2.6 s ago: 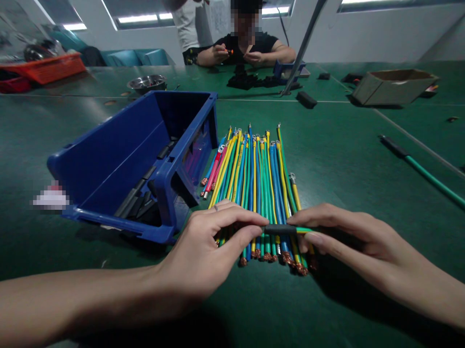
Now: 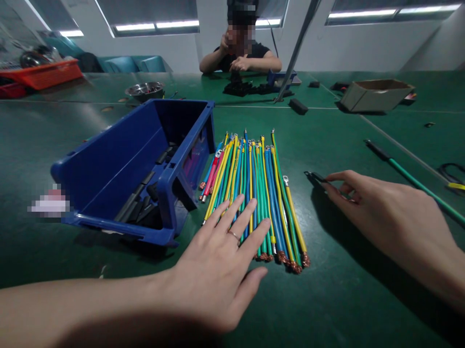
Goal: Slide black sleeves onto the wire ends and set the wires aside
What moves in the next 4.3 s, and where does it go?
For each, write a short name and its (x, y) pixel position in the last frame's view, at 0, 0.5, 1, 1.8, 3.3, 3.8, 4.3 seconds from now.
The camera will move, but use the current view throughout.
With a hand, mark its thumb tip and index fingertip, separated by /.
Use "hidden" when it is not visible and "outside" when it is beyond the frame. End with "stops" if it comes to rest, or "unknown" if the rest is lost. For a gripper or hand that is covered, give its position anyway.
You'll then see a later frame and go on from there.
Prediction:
green-yellow wire with black sleeve: (328, 186) (313, 194) (311, 184) (315, 184) (378, 163) (382, 160) (384, 161)
left hand: (267, 273)/(268, 224) (264, 274)/(267, 225) (263, 264)/(269, 225) stops
right hand: (323, 186)/(328, 185) (308, 202)/(307, 194) (314, 197)/(308, 190) (317, 192)/(325, 195) (379, 162)/(388, 170) (385, 161)/(393, 166) (382, 159)/(395, 165)

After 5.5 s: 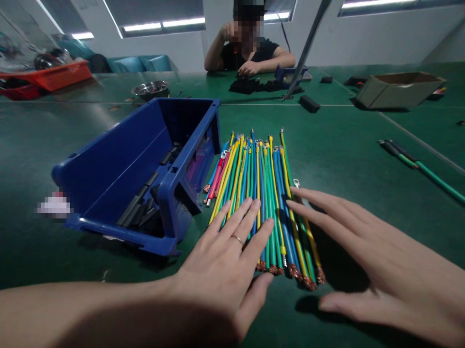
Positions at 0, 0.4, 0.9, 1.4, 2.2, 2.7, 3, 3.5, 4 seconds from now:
green-yellow wire with yellow collar: hidden hidden hidden hidden (280, 208) (280, 208) (282, 209) (294, 209) (334, 201)
left hand: (263, 274)/(273, 225) (274, 276)/(273, 224) (280, 280)/(276, 229) (286, 298)/(281, 238) (280, 291)/(270, 221) (277, 291)/(272, 224) (275, 289)/(270, 223) (277, 292)/(272, 224) (278, 291)/(272, 223)
right hand: (310, 284)/(292, 204) (302, 284)/(284, 210) (292, 299)/(273, 216) (290, 285)/(269, 218) (285, 275)/(271, 215) (286, 271)/(274, 219) (293, 275)/(277, 224) (313, 271)/(300, 239) (334, 202)/(334, 206)

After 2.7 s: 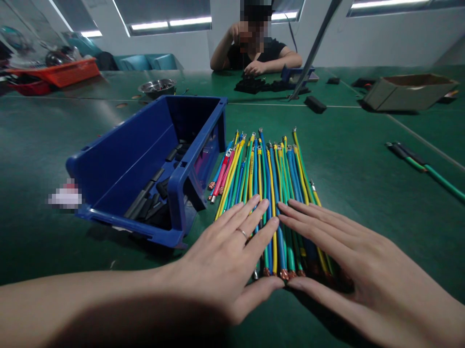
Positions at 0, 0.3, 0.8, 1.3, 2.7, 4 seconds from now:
green-yellow wire with yellow collar: (285, 207) (287, 207) (299, 208) (340, 201) (335, 196) (286, 216)
left hand: (280, 288)/(276, 222) (278, 285)/(274, 221) (280, 289)/(276, 222) (282, 287)/(276, 222) (285, 301)/(291, 246) (273, 258)/(283, 216)
right hand: (290, 269)/(279, 217) (297, 273)/(282, 222) (317, 269)/(304, 237) (341, 201)/(340, 206) (336, 216)/(328, 191) (337, 240)/(340, 259)

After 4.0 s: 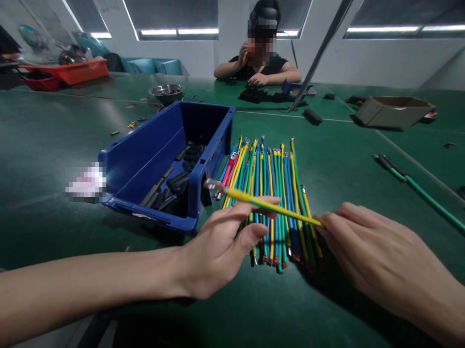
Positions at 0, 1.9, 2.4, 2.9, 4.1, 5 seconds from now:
green-yellow wire with yellow collar: (285, 212) (322, 213) (308, 222) (297, 221) (322, 216) (321, 231)
left hand: (277, 232)/(283, 207) (161, 177)/(173, 176) (200, 168)/(206, 178) (197, 175)/(202, 182) (213, 310)/(254, 275) (261, 233)/(268, 222)
right hand: (326, 230)/(329, 247) (342, 229)/(318, 215) (329, 232)/(316, 230) (311, 227)/(304, 229) (338, 222)/(321, 217) (329, 232)/(313, 225)

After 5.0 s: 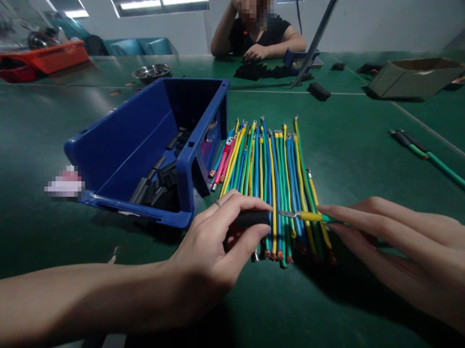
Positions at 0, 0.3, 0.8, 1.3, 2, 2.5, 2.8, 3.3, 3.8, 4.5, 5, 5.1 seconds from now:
green-yellow wire with yellow collar: (334, 221) (321, 233) (315, 250) (313, 246) (312, 256) (320, 239) (322, 239) (329, 240) (326, 241) (328, 243) stops
black sleeve: (251, 218) (260, 227) (263, 235) (263, 233) (282, 252) (291, 232) (293, 234) (297, 234) (296, 234) (297, 236) (299, 239) (299, 239)
left hand: (263, 226)/(271, 214) (271, 231)/(278, 222) (270, 234)/(283, 234) (272, 235)/(284, 236) (289, 269)/(291, 234) (262, 226)/(270, 223) (259, 224)/(275, 229) (262, 225)/(279, 229) (264, 225)/(273, 242) (265, 226)/(267, 253) (269, 229)/(269, 254) (270, 229)/(269, 255)
right hand: (344, 222)/(324, 215) (331, 232)/(313, 228) (335, 256)/(310, 248) (325, 251)/(310, 246) (324, 254)/(317, 261) (328, 239)/(325, 246) (331, 241)/(315, 238) (329, 244)/(313, 231) (327, 241)/(310, 234) (321, 244)/(307, 232) stops

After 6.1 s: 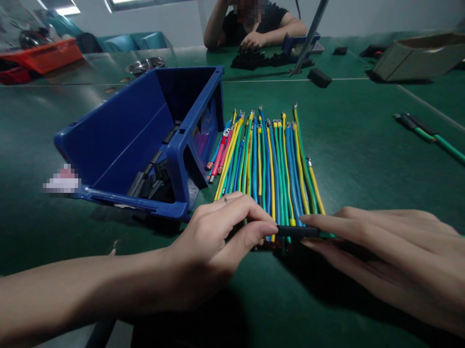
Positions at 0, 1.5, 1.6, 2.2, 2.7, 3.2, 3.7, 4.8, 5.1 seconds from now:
black sleeve: (298, 231) (294, 236) (295, 236) (297, 227) (295, 222) (295, 224) (295, 227) stops
left hand: (269, 220)/(270, 242) (266, 222)/(259, 248) (266, 221)/(258, 247) (274, 216)/(265, 248) (270, 215)/(274, 230) (267, 215)/(262, 247) (268, 217)/(265, 250) (268, 216)/(263, 254) (270, 219)/(266, 256)
right hand: (320, 238)/(304, 228) (325, 247)/(302, 238) (322, 243)/(300, 235) (325, 230)/(304, 223) (318, 237)/(300, 217) (320, 233)/(300, 219) (317, 237)/(302, 225) (324, 242)/(298, 228) (320, 242)/(298, 230)

